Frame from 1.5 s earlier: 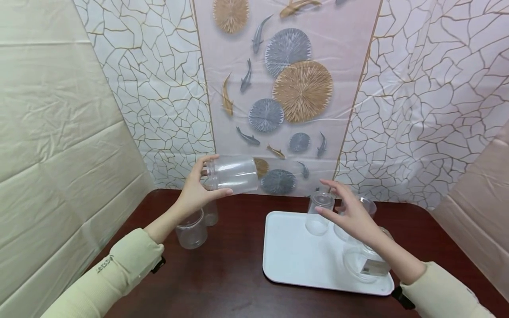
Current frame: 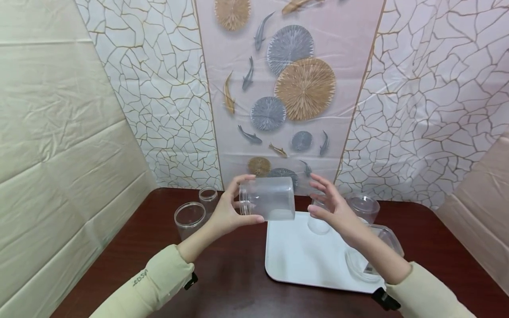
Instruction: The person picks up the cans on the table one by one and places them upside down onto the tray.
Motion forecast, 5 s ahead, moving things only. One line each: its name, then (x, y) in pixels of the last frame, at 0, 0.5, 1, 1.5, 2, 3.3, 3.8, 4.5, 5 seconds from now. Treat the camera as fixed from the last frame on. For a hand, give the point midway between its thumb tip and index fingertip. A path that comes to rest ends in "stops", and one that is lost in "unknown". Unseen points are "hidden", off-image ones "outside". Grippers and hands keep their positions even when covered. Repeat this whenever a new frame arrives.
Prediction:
wide clear plastic jar: (267, 199) (281, 206) (283, 208) (285, 212) (286, 213) (284, 217) (286, 218) (289, 219) (291, 222)
left hand: (265, 197) (276, 202) (279, 205) (280, 209) (279, 211) (266, 216) (257, 216) (245, 217) (239, 222)
right hand: (313, 190) (310, 190) (304, 196) (305, 201) (305, 202) (302, 203) (304, 204) stops

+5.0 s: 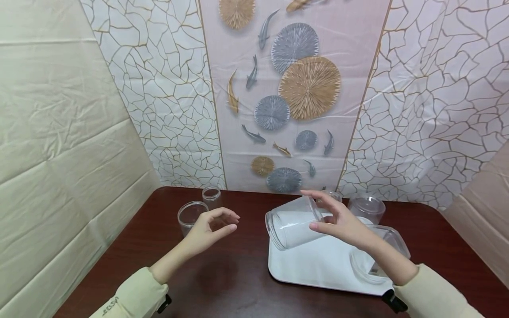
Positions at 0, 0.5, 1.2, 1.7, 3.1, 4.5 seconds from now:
wide clear plastic jar: (295, 223) (298, 228) (305, 230) (309, 233) (323, 236) (330, 248)
left hand: (242, 222) (241, 223) (239, 223) (235, 224) (231, 227) (230, 228)
right hand: (310, 207) (309, 210) (307, 218) (308, 220) (319, 223) (325, 239)

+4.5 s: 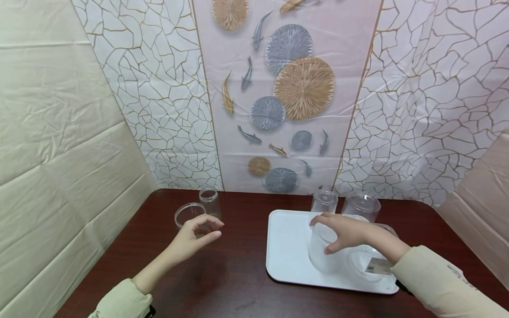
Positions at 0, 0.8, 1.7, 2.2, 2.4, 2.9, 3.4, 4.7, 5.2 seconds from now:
left hand: (227, 229) (227, 230) (227, 229) (229, 225) (230, 221) (229, 207) (228, 183) (227, 186) (223, 196)
right hand: (321, 238) (321, 240) (320, 233) (322, 226) (322, 225) (320, 225) (320, 224) stops

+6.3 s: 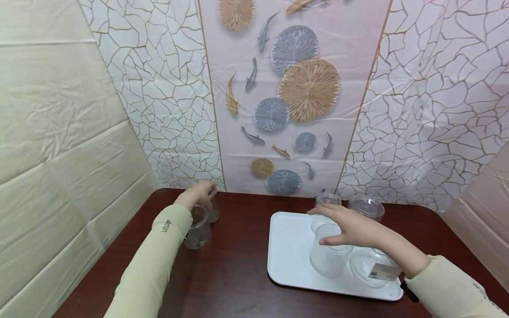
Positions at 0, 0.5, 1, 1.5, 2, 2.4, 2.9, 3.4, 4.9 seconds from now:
tall slim clear plastic jar: (212, 205) (210, 202) (210, 195) (213, 194) (211, 196) (214, 191) (225, 187) (238, 180) (273, 198)
left hand: (219, 201) (217, 197) (218, 190) (219, 190) (216, 189) (218, 186) (229, 182) (240, 176) (270, 195)
right hand: (317, 226) (317, 226) (316, 223) (316, 220) (319, 215) (319, 208) (318, 205) (318, 198) (308, 195)

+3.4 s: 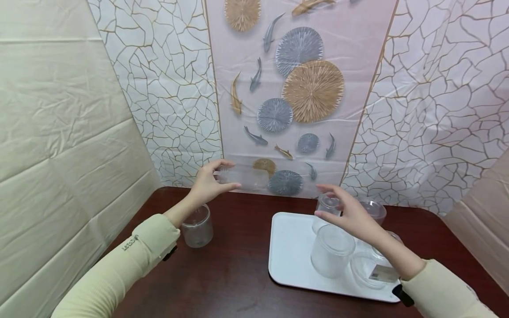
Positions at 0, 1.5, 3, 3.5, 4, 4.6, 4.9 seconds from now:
tall slim clear plastic jar: (243, 179) (278, 197) (284, 203) (287, 204) (289, 207) stops
left hand: (243, 175) (273, 194) (278, 203) (271, 205) (257, 209) (243, 215) (236, 217)
right hand: (321, 199) (311, 195) (307, 200) (310, 201) (311, 200) (309, 204) (306, 201)

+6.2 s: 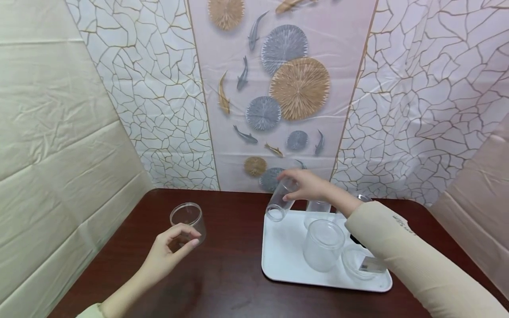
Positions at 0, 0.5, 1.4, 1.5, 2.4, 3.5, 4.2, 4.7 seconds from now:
right hand: (285, 188) (285, 192) (283, 199) (284, 199) (284, 201) (279, 199) stops

